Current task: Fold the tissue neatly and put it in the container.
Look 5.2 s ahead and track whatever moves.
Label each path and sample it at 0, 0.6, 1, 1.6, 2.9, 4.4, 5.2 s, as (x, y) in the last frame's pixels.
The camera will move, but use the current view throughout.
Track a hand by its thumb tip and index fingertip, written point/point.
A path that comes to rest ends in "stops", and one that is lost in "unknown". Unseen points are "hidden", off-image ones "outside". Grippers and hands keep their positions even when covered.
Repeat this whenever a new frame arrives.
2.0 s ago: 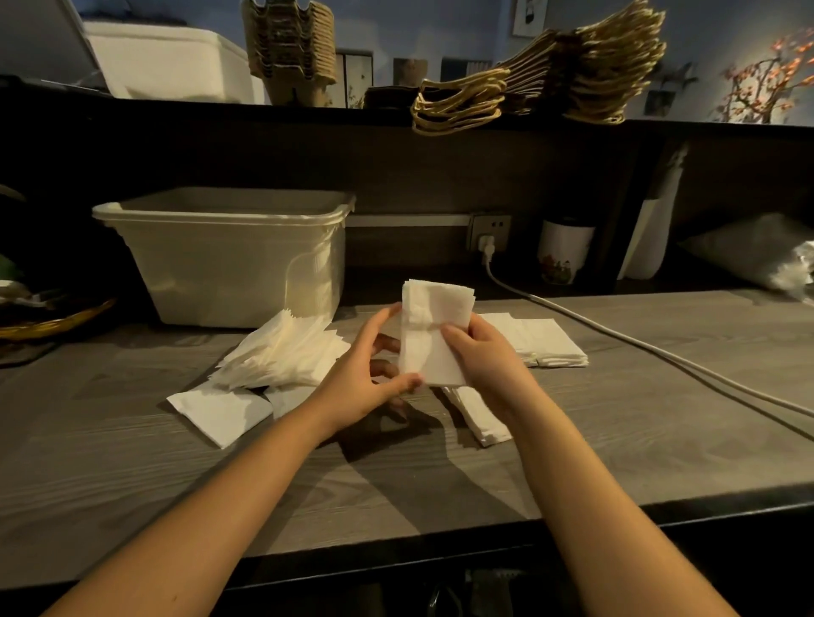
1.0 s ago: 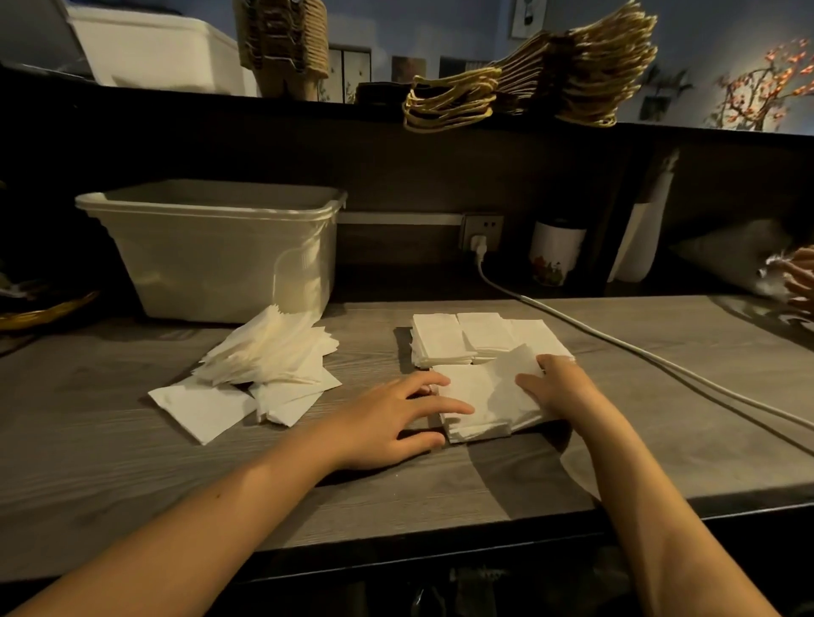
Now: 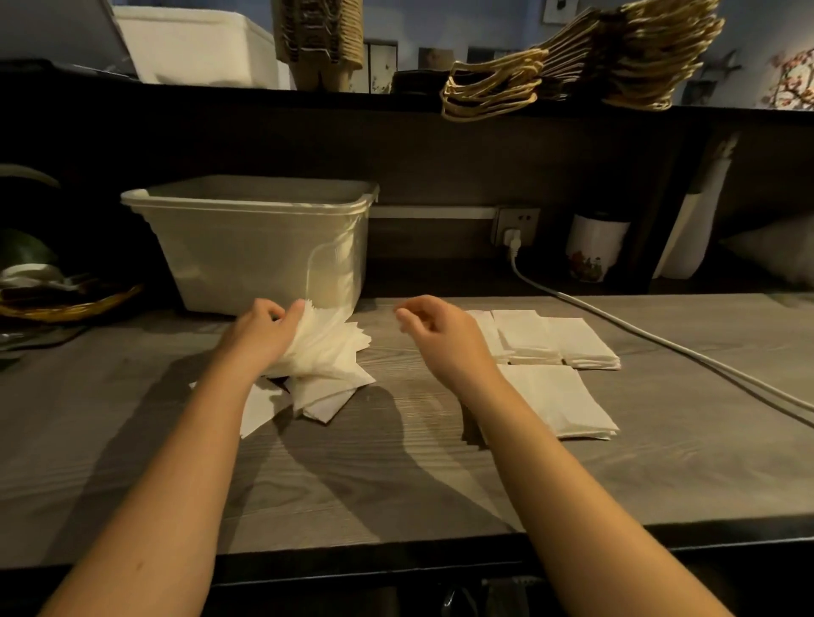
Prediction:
thick stack of folded white tissues: hidden (295, 333) (373, 288) (418, 346) (410, 345) (417, 364) (419, 370)
left hand: (300, 298)/(280, 313) (284, 305)/(276, 318) (363, 288)/(372, 283) (395, 307)/(382, 271) (394, 325)/(395, 303) (404, 357)/(408, 330) (391, 322)/(398, 300)
right hand: (397, 303)/(392, 300) (387, 335)/(373, 337) (395, 310)/(373, 315) (417, 315)/(407, 315) (414, 343)/(413, 312) (426, 359)/(431, 336) (424, 363)/(430, 339)

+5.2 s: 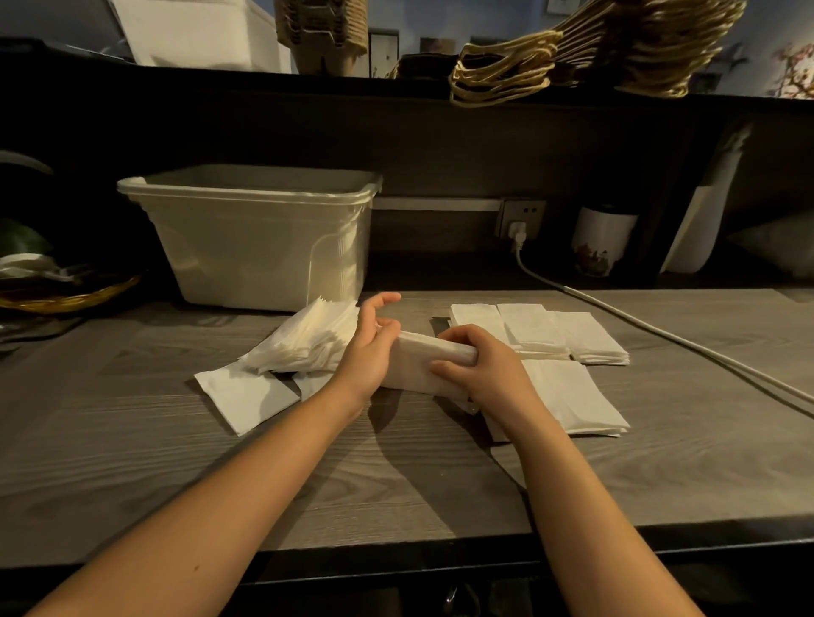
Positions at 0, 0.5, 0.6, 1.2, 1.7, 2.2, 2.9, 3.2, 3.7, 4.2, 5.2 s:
thick stack of folded white tissues: (425, 364) (425, 361) (423, 361) (428, 360) (431, 342) (457, 321) (446, 331) (458, 339) (449, 350) (445, 353) (432, 362)
single white tissue: hidden hidden hidden hidden hidden hidden hidden hidden hidden (299, 332) (325, 285)
left hand: (397, 314)/(403, 292) (412, 317)/(406, 286) (411, 317)/(407, 286) (427, 341)/(422, 299) (412, 318)/(414, 320) (447, 358)/(434, 319) (434, 345)/(436, 334) (420, 329)/(426, 330) (308, 317)/(298, 339) (296, 310)/(292, 331) (313, 269)/(310, 266)
right hand: (430, 356)/(436, 332) (435, 351)/(431, 337) (429, 355)/(430, 335) (438, 349)/(440, 333) (443, 327)/(460, 302) (459, 313)/(467, 307) (457, 311)/(445, 307) (471, 311)/(462, 310) (460, 326)/(454, 325) (453, 329)/(444, 330) (444, 339)/(433, 342)

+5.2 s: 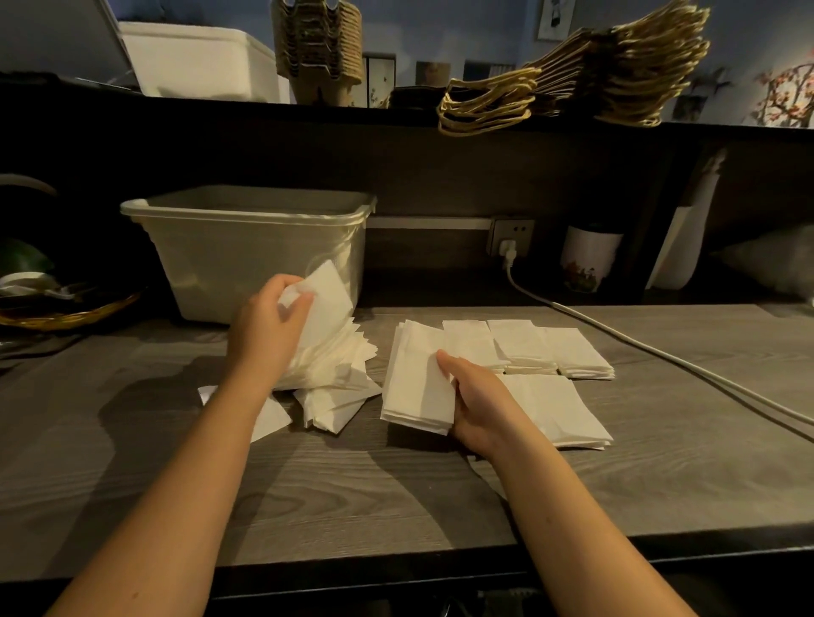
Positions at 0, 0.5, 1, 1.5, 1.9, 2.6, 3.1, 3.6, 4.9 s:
thick stack of folded white tissues: (421, 377) (420, 397) (420, 397) (421, 394) (423, 397) (425, 396) (426, 389) (429, 395) (423, 382)
single white tissue: (318, 303) (432, 351) (429, 346) (433, 343) (436, 345) (424, 349) (429, 353) (428, 352) (423, 358)
left hand: (306, 287)/(303, 284) (415, 389)/(431, 372) (406, 378)/(408, 354) (410, 378)/(430, 357) (411, 380)/(421, 372) (417, 381)/(440, 320) (427, 393)/(432, 369) (417, 391)/(435, 364) (414, 355)/(439, 344)
right hand: (432, 354)/(422, 358) (419, 362)/(397, 355) (423, 351)/(402, 342) (419, 350)/(402, 342) (424, 351)/(402, 348) (427, 349)/(404, 348) (440, 354)/(407, 357) (447, 351)/(410, 353) (435, 360)/(415, 360)

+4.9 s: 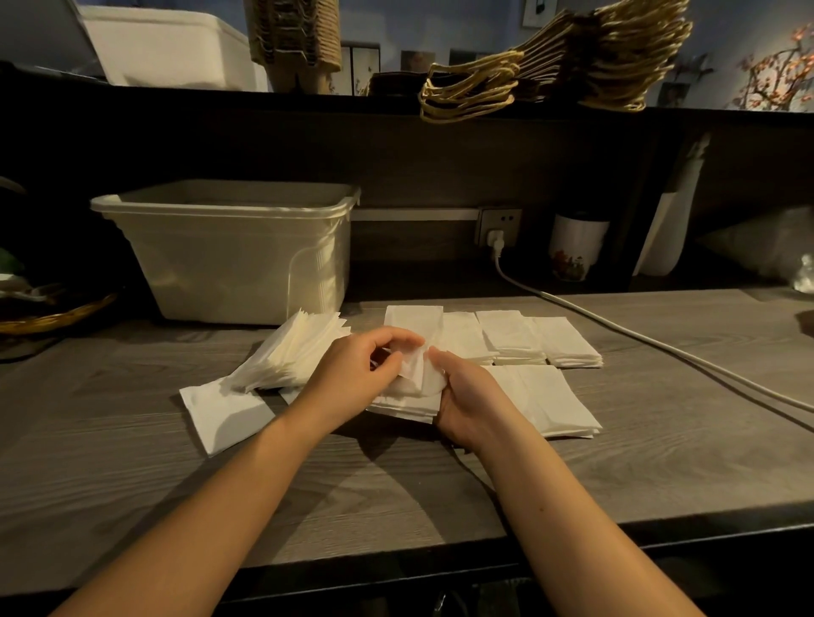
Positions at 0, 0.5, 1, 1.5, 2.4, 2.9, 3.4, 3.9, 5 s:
single white tissue: (412, 351) (414, 354) (418, 352) (396, 360) (406, 371) (410, 366) hidden hidden hidden
left hand: (402, 348)/(427, 336) (419, 362)/(434, 333) (412, 354)/(429, 342) (387, 321)/(402, 303) (414, 355)/(417, 315) (418, 356)/(407, 304) (434, 361)/(433, 303) (362, 305)/(362, 268) (269, 330)/(275, 342)
right hand: (424, 353)/(404, 353) (424, 344)/(403, 350) (427, 349)/(410, 354) (408, 359)/(397, 357) (412, 345)/(386, 347) (429, 333)/(394, 342) (416, 347)/(397, 345) (427, 347)/(414, 346) (419, 351)/(408, 355)

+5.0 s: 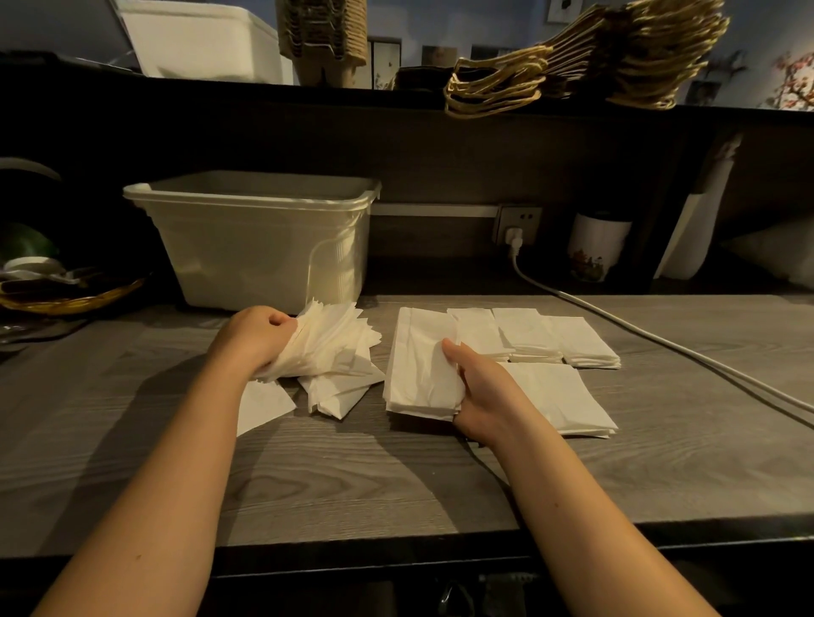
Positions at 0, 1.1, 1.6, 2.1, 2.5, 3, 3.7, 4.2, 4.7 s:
thick stack of folded white tissues: (424, 363) (418, 371) (434, 368) (443, 355) (419, 355) (430, 357) (429, 362) (428, 363) (420, 369)
small bunch of white tissues: (294, 338) (337, 278) (441, 358) (443, 340) (421, 349) hidden hidden hidden hidden
small bunch of white tissues: hidden hidden hidden hidden hidden hidden (300, 335) (287, 326) (296, 282)
left hand: (288, 320)/(294, 332) (331, 299)/(321, 255) (427, 377)/(442, 344) (452, 381)/(461, 340) (412, 314)/(407, 298) (390, 292)/(378, 253) (310, 330)/(302, 346) (269, 315)/(303, 305) (291, 285)/(292, 253)
right hand: (435, 346)/(424, 350) (428, 353)/(419, 357) (431, 349)/(410, 346) (464, 326)/(419, 335) (428, 330)/(414, 320) (431, 340)/(428, 328) (433, 348)/(433, 341) (431, 349)/(435, 345) (427, 352)/(426, 360)

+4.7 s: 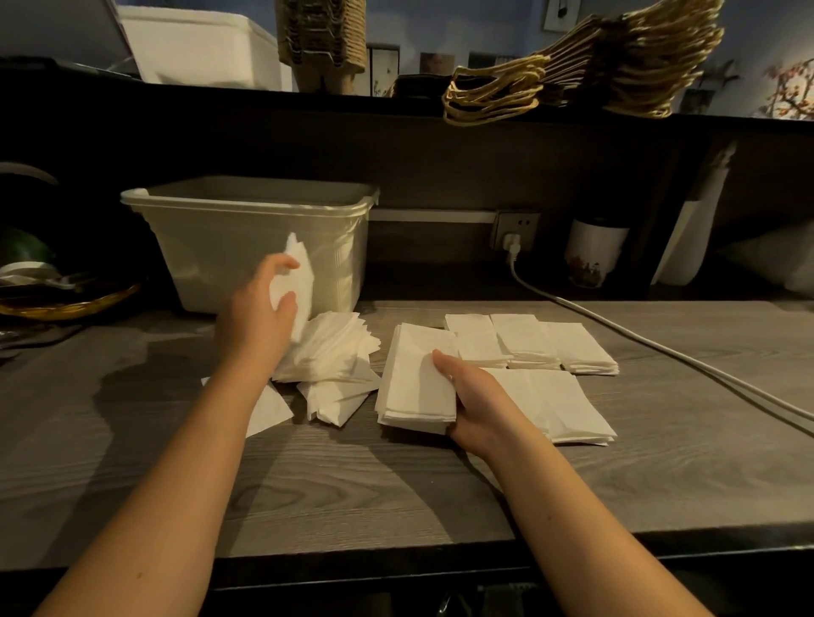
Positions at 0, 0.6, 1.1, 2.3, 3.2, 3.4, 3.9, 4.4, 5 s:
thick stack of folded white tissues: (418, 375) (420, 376) (426, 382) (422, 366) (420, 348) (414, 349) (422, 346) (434, 341) (406, 358)
small bunch of white tissues: (294, 288) (371, 300) (423, 318) (428, 360) hidden hidden hidden hidden hidden
left hand: (289, 291)/(290, 259) (352, 308)/(353, 284) (401, 355)/(421, 340) (397, 315)/(418, 320) (411, 348)/(406, 309) (409, 347)/(398, 306) (411, 342)/(407, 309) (421, 349)/(398, 297) (389, 352)/(396, 331)
right hand: (425, 358)/(425, 366) (431, 360)/(427, 362) (432, 361)/(415, 362) (417, 352)/(415, 329) (415, 357)/(417, 318) (408, 364)/(424, 316) (425, 342)/(417, 320) (435, 350)/(434, 325) (424, 355)/(443, 312)

